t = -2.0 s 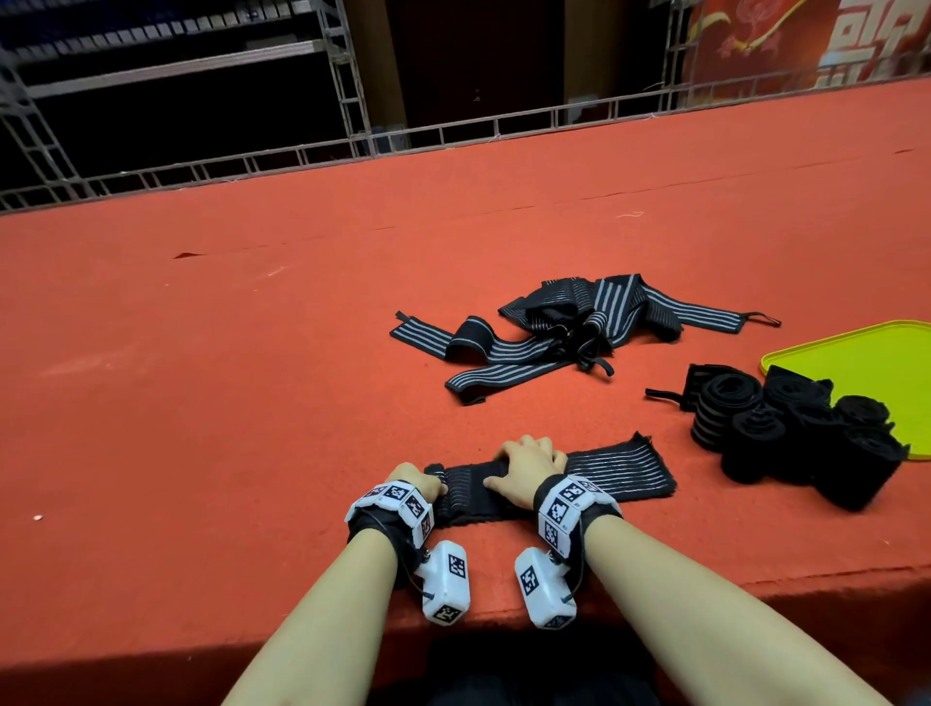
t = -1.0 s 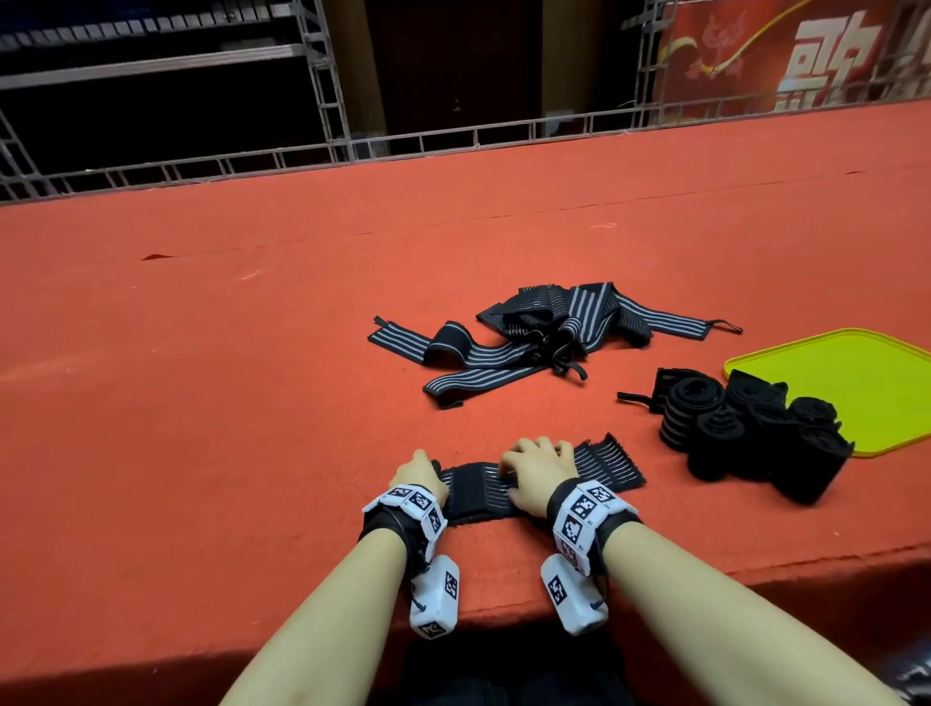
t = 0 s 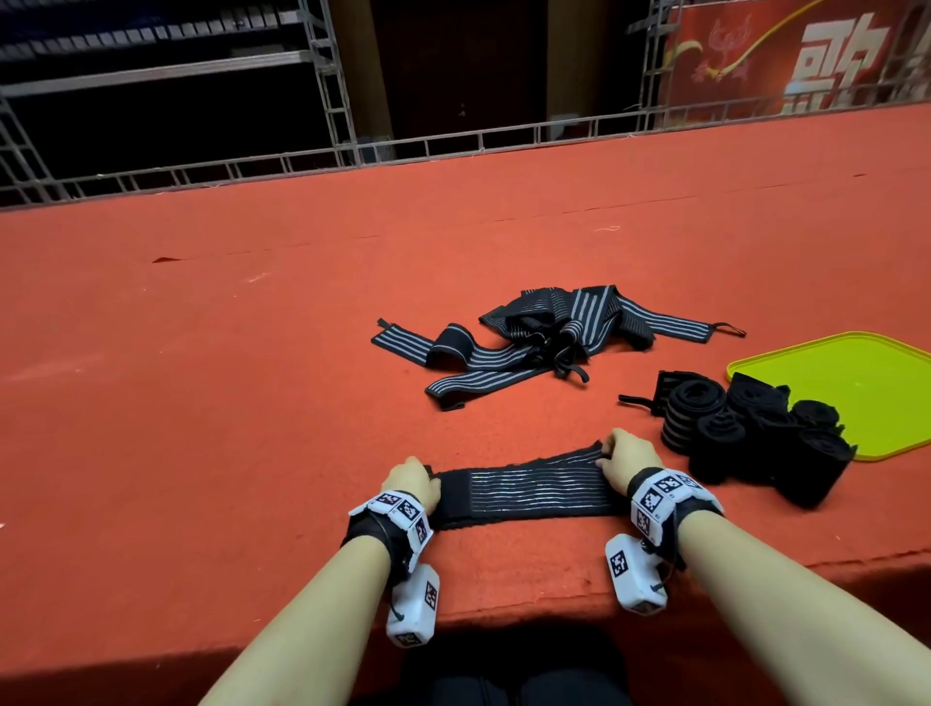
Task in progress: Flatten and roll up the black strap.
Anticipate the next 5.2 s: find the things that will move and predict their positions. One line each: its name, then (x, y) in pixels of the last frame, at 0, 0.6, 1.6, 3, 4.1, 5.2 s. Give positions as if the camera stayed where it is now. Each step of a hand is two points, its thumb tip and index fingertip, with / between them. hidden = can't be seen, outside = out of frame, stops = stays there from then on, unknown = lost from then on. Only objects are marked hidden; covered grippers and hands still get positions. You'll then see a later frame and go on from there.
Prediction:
black strap with thin stripes: (524, 491) (521, 485) (520, 486) (525, 480) (558, 480) (616, 473)
left hand: (433, 477)/(413, 474) (437, 480)/(418, 476) (455, 476)/(445, 470) (526, 480)/(487, 473) (561, 473)/(538, 473) (605, 464)/(608, 472)
right hand: (602, 460)/(606, 455) (608, 451)/(604, 444) (531, 486)/(541, 482) (525, 485)/(524, 472) (562, 461)/(566, 463) (615, 454)/(615, 452)

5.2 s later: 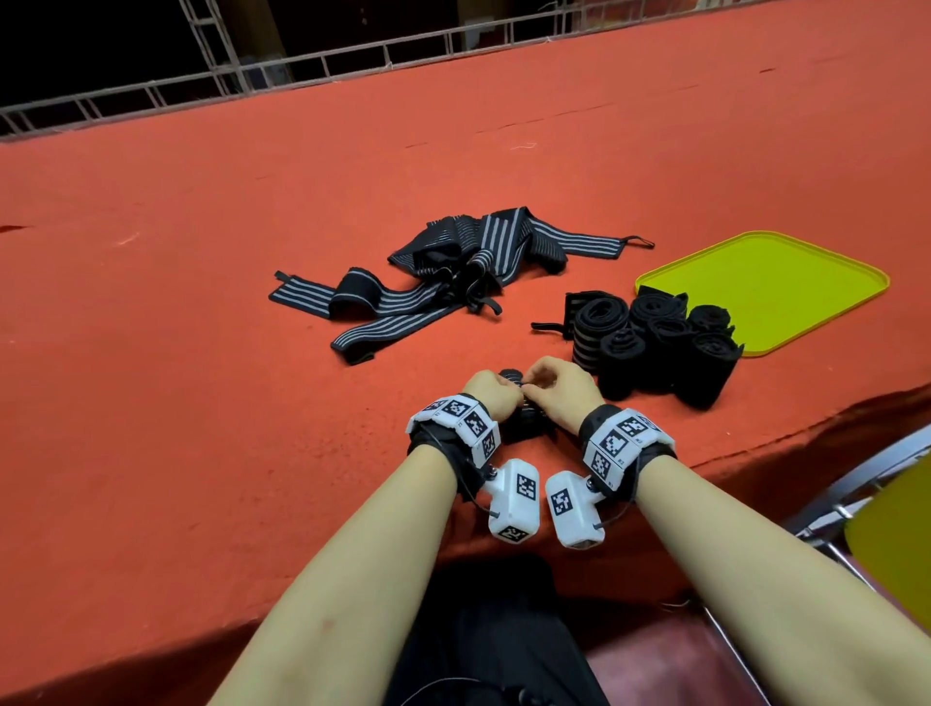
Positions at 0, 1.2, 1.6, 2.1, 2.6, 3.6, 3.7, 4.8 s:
black strap with thin stripes: (522, 408) (550, 382) (547, 388) (648, 388) (672, 380) (663, 381) stops
black strap with grey stripes: (400, 326) (400, 326) (400, 326) (400, 326) (400, 326) (400, 326) (400, 326) (419, 327)
left hand: (516, 398)/(518, 407) (557, 372)/(546, 387) (561, 379)/(536, 363) (635, 402)/(625, 376) (658, 389)/(641, 378) (550, 371)/(545, 368) (519, 368)/(518, 366) (353, 348)/(348, 334)
right hand: (525, 387)/(524, 385) (559, 371)/(563, 371) (551, 380)/(557, 370) (629, 407)/(662, 387) (652, 401)/(680, 380) (603, 339)/(612, 319) (558, 341)/(558, 327) (390, 336)/(388, 351)

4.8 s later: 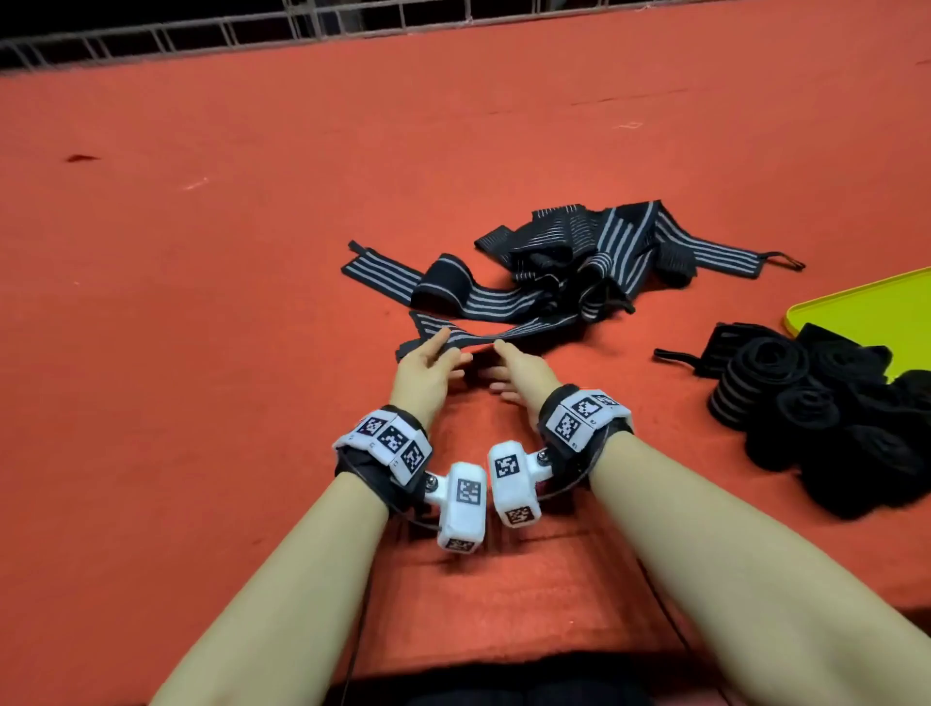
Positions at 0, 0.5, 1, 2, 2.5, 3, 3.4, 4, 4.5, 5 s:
black strap with grey stripes: (524, 336) (508, 362) (508, 371) (503, 343) (489, 391) (473, 454) (472, 464) (508, 466) (508, 465) (485, 473)
tangled bunch of black straps: (567, 262) (559, 285) (561, 284) (561, 276) (558, 290) (547, 295) (547, 295) (547, 295) (554, 296) (553, 304)
left hand: (449, 353)/(441, 334) (358, 391)/(367, 376) (326, 422)/(334, 413) (332, 400)/(325, 376) (284, 428)/(278, 406) (267, 460)/(255, 439) (346, 447)/(329, 414) (542, 407)/(537, 409) (543, 426)/(544, 433) (470, 403)/(477, 406)
right hand: (491, 343)/(482, 359) (546, 356)/(538, 364) (616, 331)/(600, 345) (611, 301)/(615, 291) (597, 343)/(597, 349) (570, 395)/(568, 387) (555, 417)/(557, 418) (578, 374)/(556, 392) (612, 324)/(602, 322) (601, 404)/(597, 401)

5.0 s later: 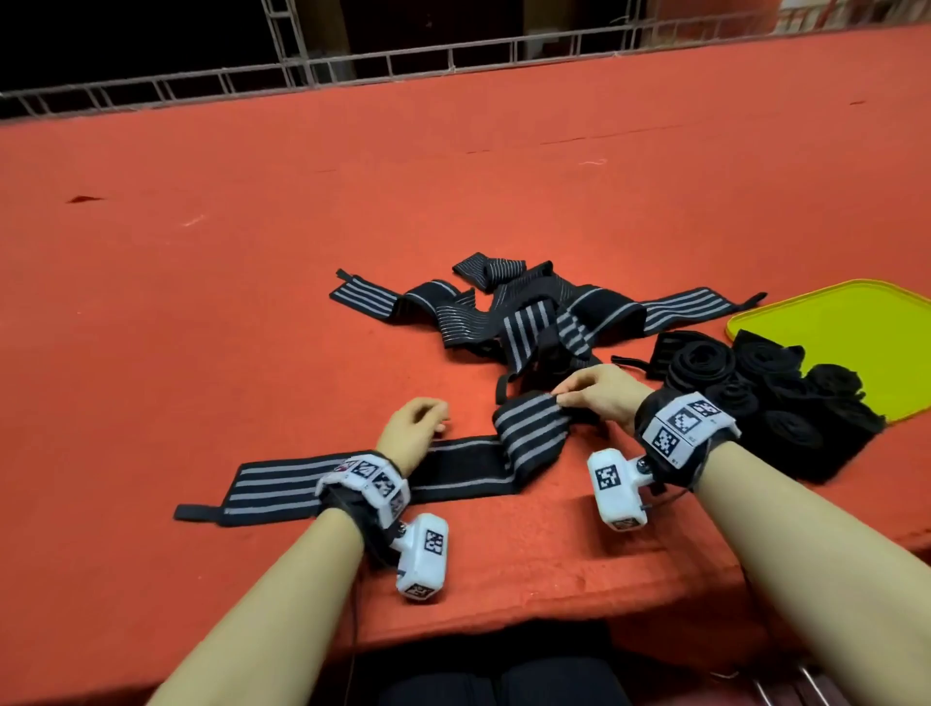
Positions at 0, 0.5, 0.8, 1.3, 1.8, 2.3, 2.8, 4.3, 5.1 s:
black strap with grey stripes: (458, 469) (443, 463) (441, 455) (421, 436) (414, 494) (428, 497) stops
black strap with grey stripes: (604, 313) (604, 313) (604, 313) (604, 313) (604, 313) (604, 313) (598, 313) (548, 303) (557, 300)
tangled bunch of black straps: (516, 316) (516, 316) (516, 316) (516, 316) (516, 316) (516, 316) (515, 313) (503, 284) (516, 276)
left hand: (445, 407)/(450, 409) (294, 485)/(231, 483) (289, 484)/(245, 474) (227, 475)/(223, 465) (215, 519)/(212, 514) (305, 452)/(315, 457) (482, 356)/(486, 357) (496, 312)/(491, 305) (463, 330)/(467, 333)
right hand: (561, 404)/(557, 401) (575, 414)/(575, 415) (599, 384)/(594, 371) (641, 417)/(621, 401) (613, 439)/(619, 426) (579, 398)/(582, 392) (544, 332)/(570, 328) (555, 307)/(536, 302) (561, 304)/(560, 294)

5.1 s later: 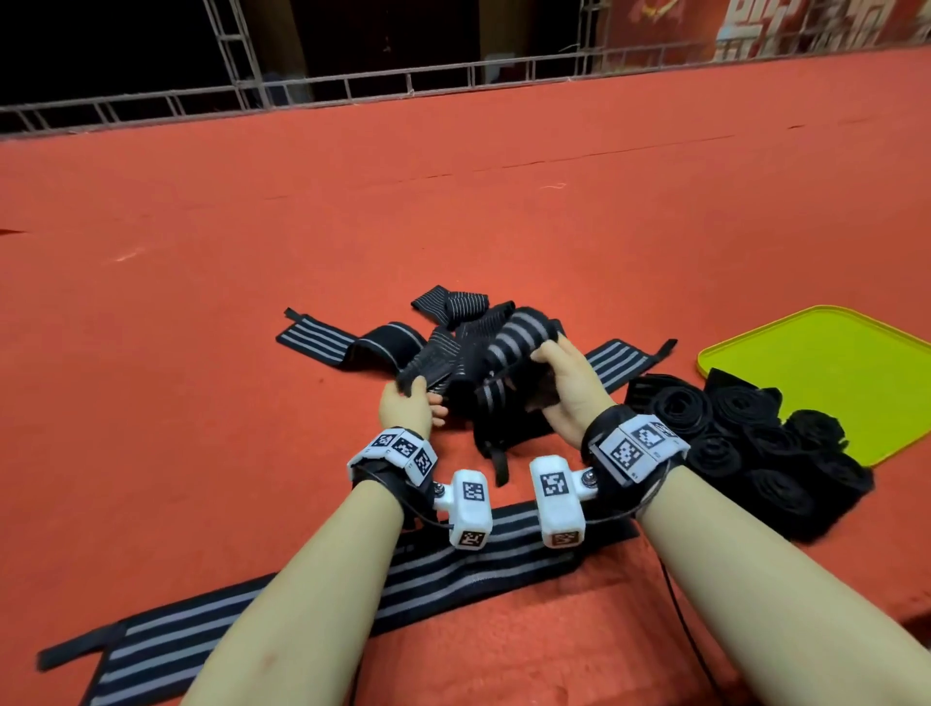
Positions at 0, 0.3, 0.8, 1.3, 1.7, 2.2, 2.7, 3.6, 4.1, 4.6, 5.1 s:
black strap with grey stripes: (521, 349) (502, 326) (478, 397) (479, 376) (380, 363) (312, 381) (288, 352) (350, 575) (309, 533) (381, 585) (377, 584)
tangled bunch of black straps: (463, 364) (474, 402) stops
left hand: (420, 381)/(425, 384) (414, 347)/(434, 359) (368, 409)/(372, 414) (260, 456)/(261, 461) (350, 415)/(341, 382) (273, 335)/(303, 339) (161, 302)/(216, 304) (167, 598)/(145, 619) (111, 593)/(84, 609) (125, 585)/(128, 603) (132, 627)/(143, 615)
right hand: (524, 356)/(523, 346) (478, 338)/(481, 328) (505, 376)/(486, 374) (526, 341)/(504, 348) (378, 344)/(364, 337) (360, 496)/(353, 457) (375, 432)/(359, 426) (557, 559)/(553, 538) (572, 454)/(567, 450) (567, 508)/(574, 476) (565, 496)/(570, 478)

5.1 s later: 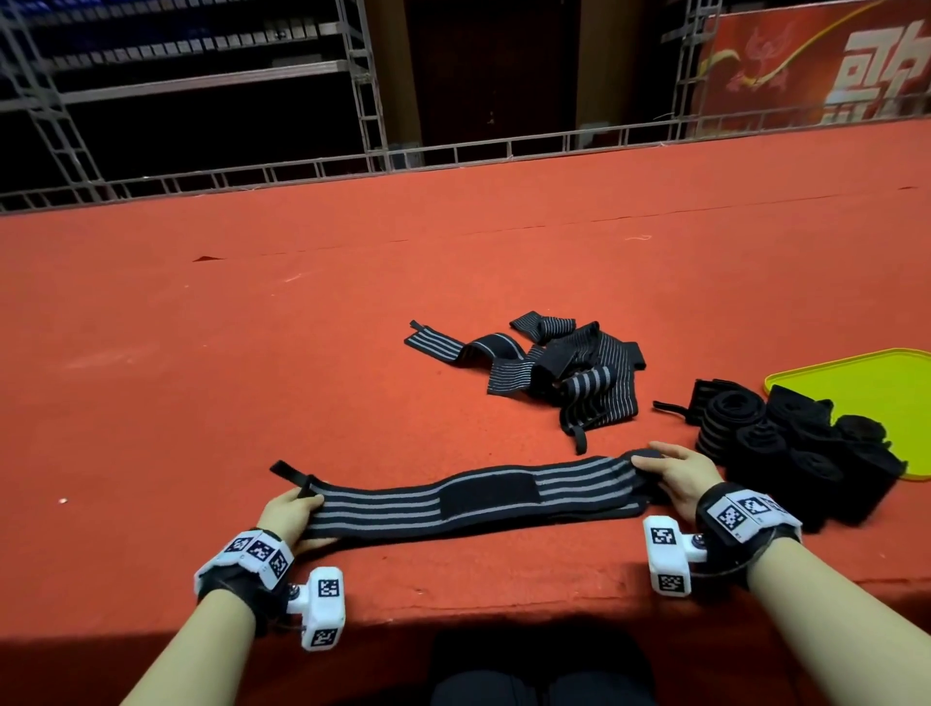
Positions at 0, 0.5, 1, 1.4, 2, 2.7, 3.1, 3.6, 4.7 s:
left hand: (321, 499)/(328, 494) (321, 486)/(320, 492) (324, 501)/(321, 505) (329, 501)/(324, 507) (316, 508)/(308, 512) (354, 469)/(353, 475) (375, 491)/(377, 497) stops
right hand: (630, 464)/(636, 451) (652, 463)/(662, 463) (657, 470)/(663, 469) (656, 478)/(668, 477) (690, 486)/(694, 489) (640, 459)/(670, 484) (635, 486)/(651, 485) (643, 474)/(656, 474) (634, 484)/(641, 480)

